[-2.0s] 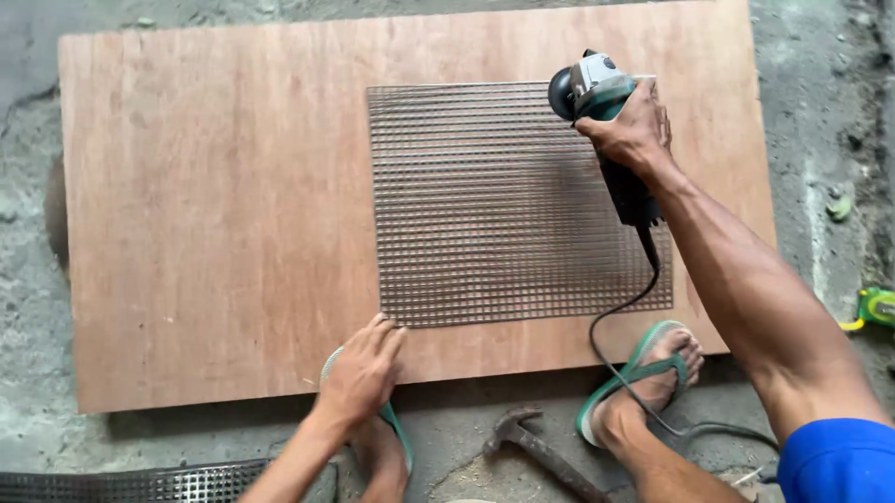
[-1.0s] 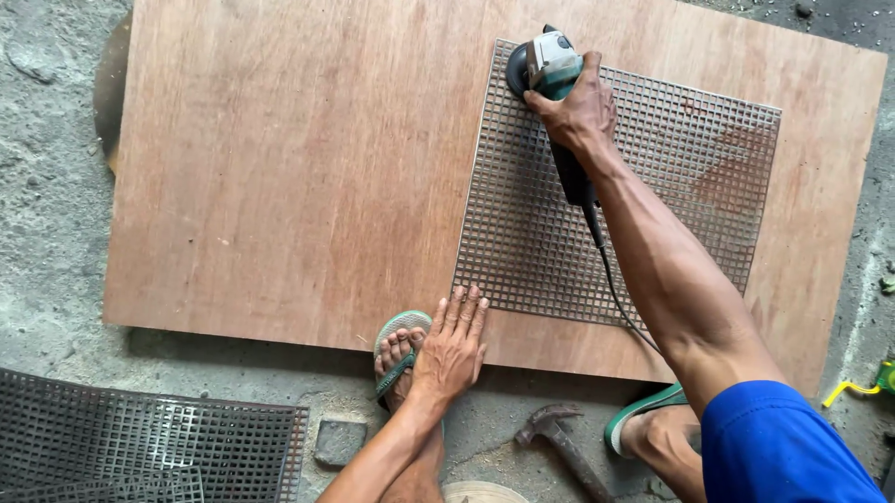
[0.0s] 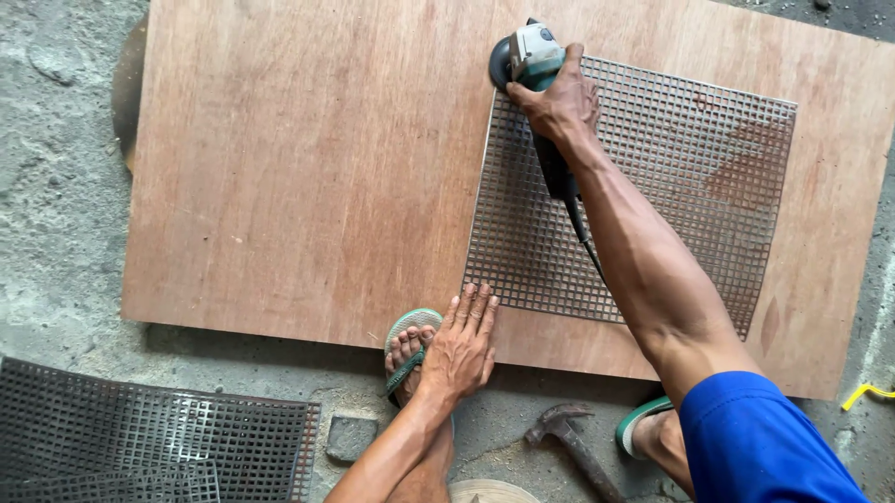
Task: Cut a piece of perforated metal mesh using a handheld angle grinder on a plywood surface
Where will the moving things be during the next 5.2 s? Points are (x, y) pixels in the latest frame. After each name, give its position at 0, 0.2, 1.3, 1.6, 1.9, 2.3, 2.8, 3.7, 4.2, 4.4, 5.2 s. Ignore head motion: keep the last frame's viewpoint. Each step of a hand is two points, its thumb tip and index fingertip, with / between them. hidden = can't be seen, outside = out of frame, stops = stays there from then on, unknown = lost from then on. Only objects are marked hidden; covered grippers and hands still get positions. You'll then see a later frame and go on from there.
teal corded angle grinder: (545, 103) (554, 99) (727, 145) (767, 152) (816, 166) (802, 162) (663, 119) (656, 137) (748, 172) (772, 177) (742, 166)
left hand: (490, 350)/(492, 295) (491, 350)/(490, 296) (507, 352)/(511, 295) (513, 350)/(517, 293) (516, 349)/(521, 292) (514, 347)/(519, 291) stops
right hand: (517, 86)/(565, 56) (526, 77)/(574, 51) (708, 109)/(769, 98) (752, 120)/(825, 103) (805, 130)/(866, 130) (790, 129)/(854, 124) (639, 92)/(695, 73) (630, 112)/(689, 92) (731, 138)/(798, 129) (760, 140)/(824, 138) (729, 134)/(812, 119)

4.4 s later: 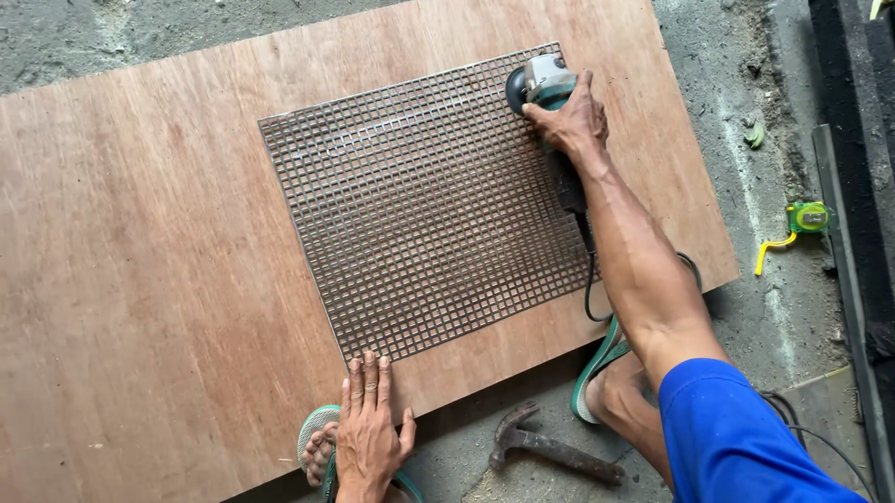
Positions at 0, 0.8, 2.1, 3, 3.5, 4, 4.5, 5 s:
teal corded angle grinder: (557, 129) (527, 133) (583, 148) (586, 96) (562, 100) (554, 182) (558, 187) (618, 187)
right hand: (526, 105)/(575, 77) (498, 113)/(554, 67) (554, 129)/(597, 102) (563, 79)/(606, 36) (534, 84)/(578, 48) (532, 168)/(566, 139) (538, 174)/(575, 146) (590, 164)/(636, 145)

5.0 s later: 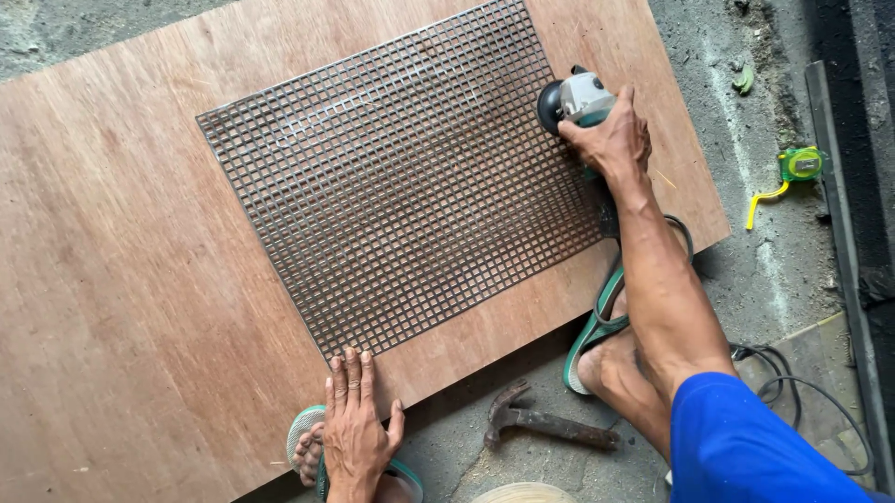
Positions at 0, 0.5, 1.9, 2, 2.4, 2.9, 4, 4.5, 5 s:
teal corded angle grinder: (596, 144) (537, 80) (578, 115) (581, 107) (477, 85) (452, 91) (298, 148) (285, 135) (478, 78)
right hand: (564, 121)/(613, 96) (504, 61)/(553, 13) (547, 99)/(605, 61) (549, 87)/(597, 57) (447, 72)/(484, 26) (424, 82)/(460, 35) (263, 148)/(280, 96) (247, 136)/(270, 75) (441, 57)/(477, 11)

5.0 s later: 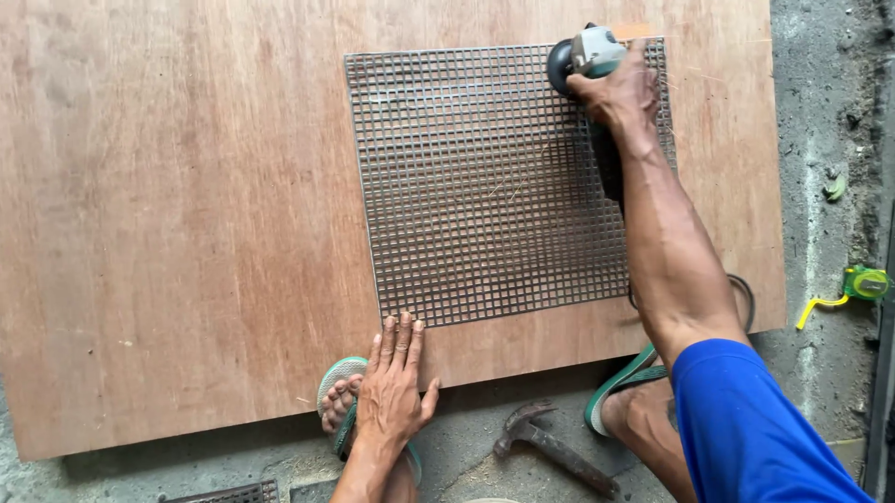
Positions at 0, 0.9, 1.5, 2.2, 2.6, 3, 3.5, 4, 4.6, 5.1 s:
teal corded angle grinder: (601, 105) (506, 123) (417, 193) (478, 193) (614, 198) (591, 207) (560, 209) (445, 202) (643, 200) (644, 141)
right hand: (576, 75)/(625, 46) (478, 106)/(516, 73) (389, 186)/(425, 129) (452, 179)/(490, 145) (586, 176)/(638, 157) (565, 186)/(613, 160) (535, 194)/(583, 167) (415, 199)/(456, 157) (620, 179)/(678, 156) (619, 123)/(668, 92)

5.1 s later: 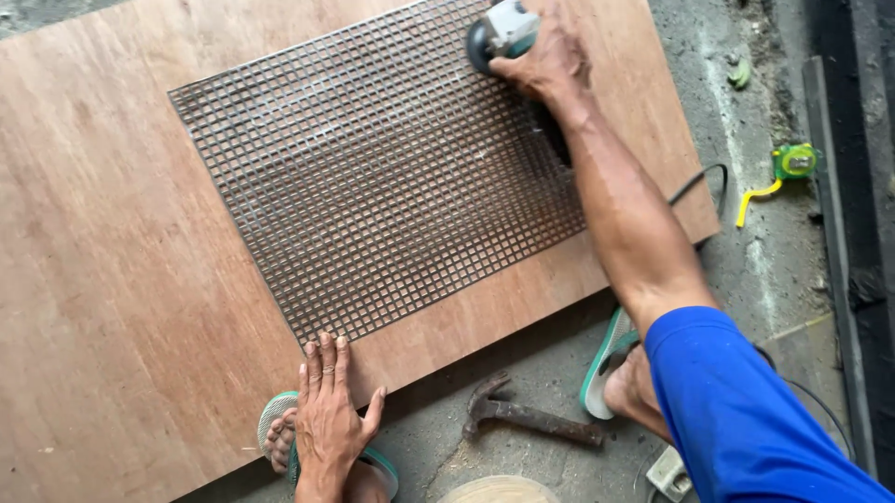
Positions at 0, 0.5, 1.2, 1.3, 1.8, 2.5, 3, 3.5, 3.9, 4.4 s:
teal corded angle grinder: (529, 73) (528, 209) (580, 158) (588, 146) (601, 228) (573, 296) (577, 280) (611, 246) (555, 274) (621, 258)
right hand: (496, 61)/(536, 12) (503, 199)/(545, 164) (552, 137)/(595, 114) (558, 121)/(605, 97) (574, 211)/(619, 187) (546, 286)/(587, 259) (551, 264)/(595, 239) (582, 226)/(630, 205) (530, 258)/(570, 229) (592, 240)/(644, 221)

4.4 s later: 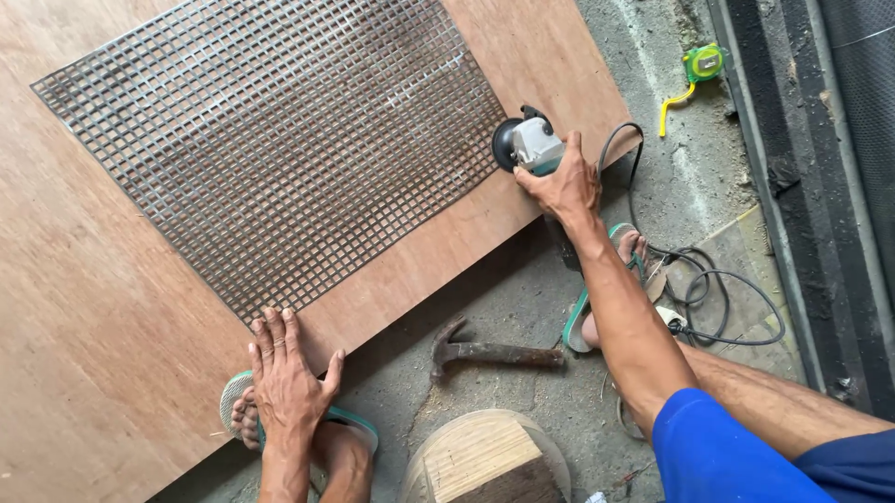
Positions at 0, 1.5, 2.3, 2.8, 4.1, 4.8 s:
teal corded angle grinder: (548, 183) (519, 162) (395, 226) (543, 179) (536, 194) (444, 204)
right hand: (518, 170)/(564, 143) (488, 153)/(531, 119) (355, 229)/(388, 180) (508, 164)/(551, 133) (499, 185)/(538, 153) (406, 202)/(442, 157)

